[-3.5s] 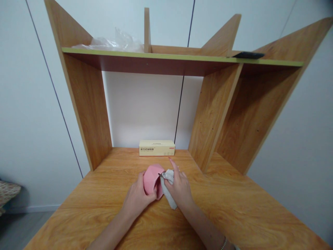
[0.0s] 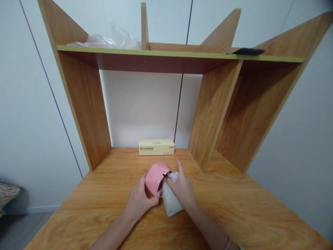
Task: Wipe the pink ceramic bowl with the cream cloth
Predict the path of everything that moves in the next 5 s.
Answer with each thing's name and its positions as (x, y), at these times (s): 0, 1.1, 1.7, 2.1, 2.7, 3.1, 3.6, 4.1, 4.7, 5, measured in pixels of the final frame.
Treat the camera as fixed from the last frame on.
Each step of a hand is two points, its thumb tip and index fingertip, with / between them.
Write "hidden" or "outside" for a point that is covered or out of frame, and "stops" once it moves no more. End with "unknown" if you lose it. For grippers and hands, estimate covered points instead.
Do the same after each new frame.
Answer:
pink ceramic bowl: (157, 177) (157, 178) (159, 171) (157, 178) (161, 170) (157, 173) (158, 182) (158, 174) (156, 180) (157, 182)
left hand: (159, 191)/(152, 175) (155, 192)/(151, 170) (160, 189)/(145, 166) (156, 193)/(150, 172) (158, 188)/(144, 164) (159, 190)/(152, 178) (157, 198)/(152, 173) (157, 188)/(148, 167) (156, 191)/(151, 176) (157, 196)/(152, 175)

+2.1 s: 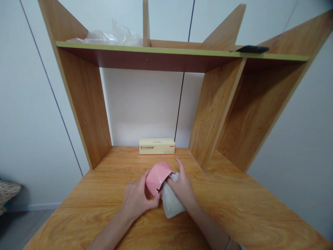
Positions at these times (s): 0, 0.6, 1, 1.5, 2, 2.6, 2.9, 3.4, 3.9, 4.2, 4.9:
pink ceramic bowl: (158, 177) (162, 169) (158, 172) (159, 181) (159, 173) (157, 179) (158, 181) (159, 173) (157, 174) (158, 179) (157, 172)
left hand: (157, 193)/(150, 171) (158, 187)/(144, 164) (160, 189)/(152, 177) (157, 197)/(153, 172) (157, 187)/(148, 167) (157, 191)/(151, 175) (157, 195)/(153, 175) (161, 193)/(153, 171) (158, 191)/(151, 175) (159, 195)/(153, 177) (159, 187)/(154, 175)
right hand: (168, 176)/(176, 159) (172, 172)/(176, 158) (170, 175)/(172, 161) (172, 178)/(176, 159) (173, 176)/(174, 160) (169, 178)/(175, 160) (169, 179)/(174, 160) (167, 174)/(167, 164) (166, 178)/(172, 162) (170, 177)/(177, 158) (168, 175)/(170, 161)

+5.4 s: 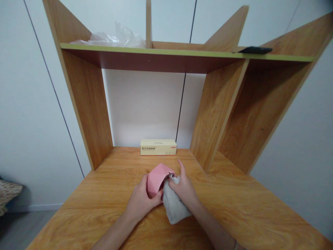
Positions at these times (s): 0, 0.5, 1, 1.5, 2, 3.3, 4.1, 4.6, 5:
pink ceramic bowl: (159, 179) (160, 178) (158, 176) (160, 183) (158, 178) (160, 170) (175, 167) (183, 166) (183, 166)
cream cloth: (174, 203) (172, 202) (171, 200) (175, 204) (173, 198) (169, 224) (169, 224) (169, 224) (164, 210)
left hand: (160, 191)/(155, 180) (160, 190)/(155, 173) (160, 188)/(153, 172) (162, 195)/(156, 174) (158, 183)/(152, 172) (152, 177)/(151, 173) (155, 191)/(160, 189) (150, 210)/(163, 199) (149, 192)/(153, 188)

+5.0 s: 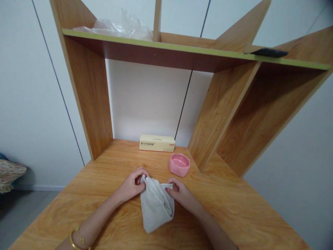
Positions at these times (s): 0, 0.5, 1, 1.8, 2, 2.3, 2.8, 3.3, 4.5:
cream cloth: (157, 203) (158, 187) (159, 187) (160, 192) (166, 204) (181, 221) (185, 218) (146, 177) (143, 189)
left hand: (144, 185)/(148, 182) (144, 173)/(142, 166) (141, 175)/(141, 171) (155, 178)/(155, 178) (171, 200)/(173, 195) (156, 184)/(160, 181) (156, 186)/(157, 180) (118, 173)/(117, 167) (101, 207)/(115, 200)
right hand: (166, 189)/(167, 188) (171, 177)/(172, 178) (175, 175)/(174, 177) (161, 198)/(166, 174) (177, 216)/(174, 199) unknown

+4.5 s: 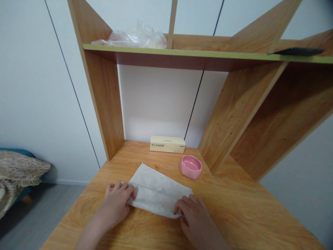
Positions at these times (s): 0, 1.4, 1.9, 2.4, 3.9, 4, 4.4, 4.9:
cream cloth: (158, 192) (153, 214) (156, 211) (153, 197) (156, 200) (156, 196) (156, 190) (155, 187)
left hand: (122, 207)/(133, 200) (105, 238)/(120, 228) (121, 225)/(131, 211) (124, 226)/(133, 211) (113, 238)/(114, 238) unknown
right hand: (188, 221)/(176, 217) (192, 219)/(185, 208) (169, 187)/(167, 181) (161, 167)/(160, 165) (205, 237)/(202, 241) (204, 229)/(200, 232) (191, 195)/(187, 196) (188, 190)/(186, 192)

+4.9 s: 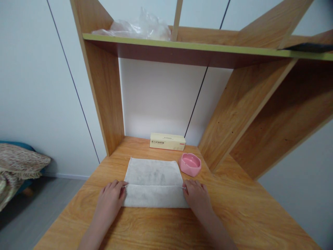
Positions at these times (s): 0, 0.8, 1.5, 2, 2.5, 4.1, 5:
cream cloth: (155, 183) (155, 184) (155, 185) (157, 206) (158, 202) (154, 219) (155, 218)
left hand: (123, 189)/(126, 186) (123, 192)/(126, 187) (118, 205)/(123, 202) unknown
right hand: (187, 187)/(185, 189) (190, 194)/(184, 190) (197, 210)/(189, 209) (209, 233)/(202, 232) (196, 196)/(192, 198) (201, 245)/(192, 236) outside/(192, 246)

